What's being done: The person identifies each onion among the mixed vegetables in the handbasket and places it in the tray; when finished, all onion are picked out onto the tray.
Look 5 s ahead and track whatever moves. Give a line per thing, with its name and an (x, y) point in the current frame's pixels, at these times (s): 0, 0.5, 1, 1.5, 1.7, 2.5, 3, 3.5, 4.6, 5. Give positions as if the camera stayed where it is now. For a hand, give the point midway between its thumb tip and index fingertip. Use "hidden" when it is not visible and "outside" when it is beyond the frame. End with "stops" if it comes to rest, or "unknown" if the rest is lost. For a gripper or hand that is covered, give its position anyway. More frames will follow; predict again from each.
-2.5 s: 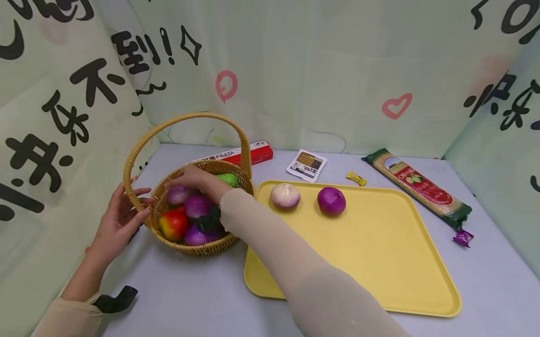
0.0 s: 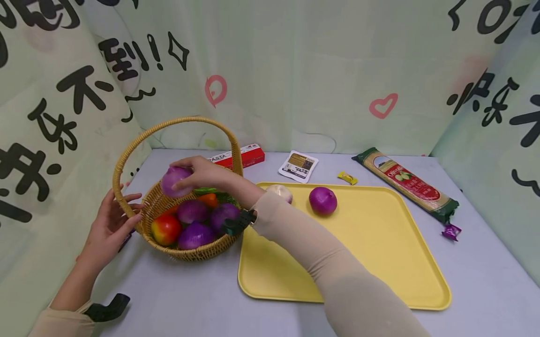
light purple onion: (176, 182) (183, 181) (194, 181) (204, 182) (207, 181) (226, 179) (241, 180) (253, 179) (289, 181) (303, 181)
right hand: (181, 177) (188, 177) (199, 177) (209, 178) (212, 177) (231, 175) (246, 176) (257, 176) (294, 180) (307, 180)

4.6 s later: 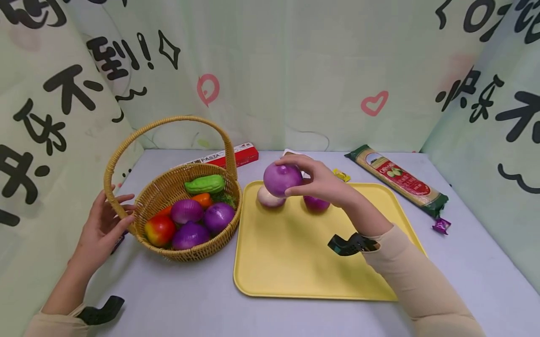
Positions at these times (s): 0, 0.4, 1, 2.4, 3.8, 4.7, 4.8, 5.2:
light purple onion: (283, 179) (296, 179) (319, 178) (357, 183) (361, 202) stops
right hand: (287, 178) (300, 178) (323, 177) (361, 179) (367, 197) (372, 191) stops

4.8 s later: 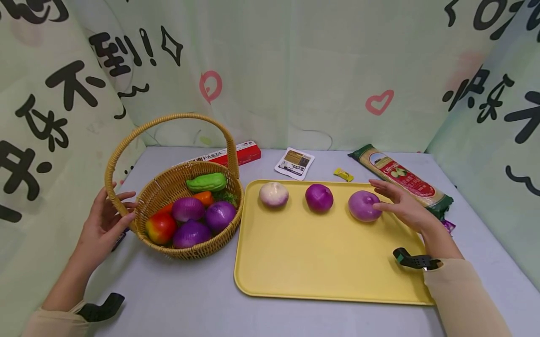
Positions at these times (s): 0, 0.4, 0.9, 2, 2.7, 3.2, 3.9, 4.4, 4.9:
right hand: (375, 191) (375, 189) (373, 179) (330, 170) (291, 167) (270, 171) (236, 176) (222, 175) (212, 178)

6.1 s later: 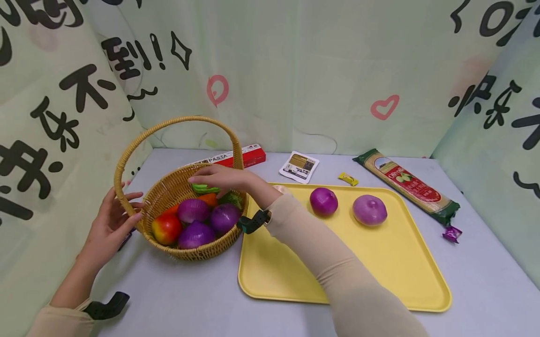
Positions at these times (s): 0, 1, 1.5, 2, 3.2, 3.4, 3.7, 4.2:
right hand: (201, 180) (193, 190) (194, 190) (190, 201) (195, 198) (194, 195) (195, 194) (192, 200)

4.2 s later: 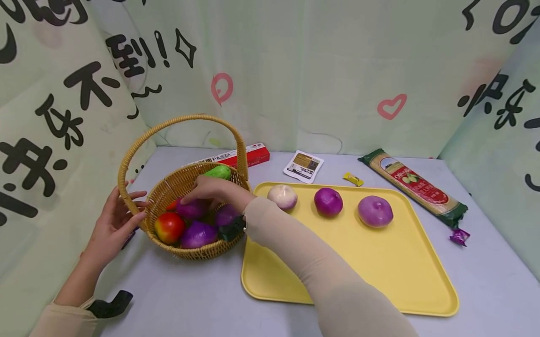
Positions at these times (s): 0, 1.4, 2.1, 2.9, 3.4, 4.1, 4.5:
dark purple onion: (193, 205) (187, 204) (199, 191) (211, 184) (218, 182) (238, 185) (248, 186)
right hand: (196, 199) (192, 202) (202, 193) (212, 184) (220, 183) (239, 185) (250, 188)

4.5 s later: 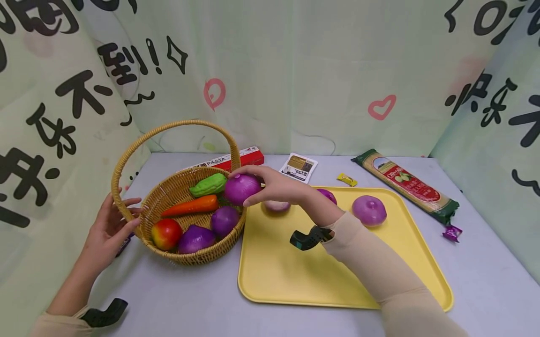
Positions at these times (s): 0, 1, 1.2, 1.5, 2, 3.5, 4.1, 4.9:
dark purple onion: (242, 189) (267, 203) (272, 209) (275, 219) (276, 227) (280, 248) stops
right hand: (244, 190) (270, 204) (274, 210) (277, 219) (278, 229) (280, 245) (288, 222) (268, 198)

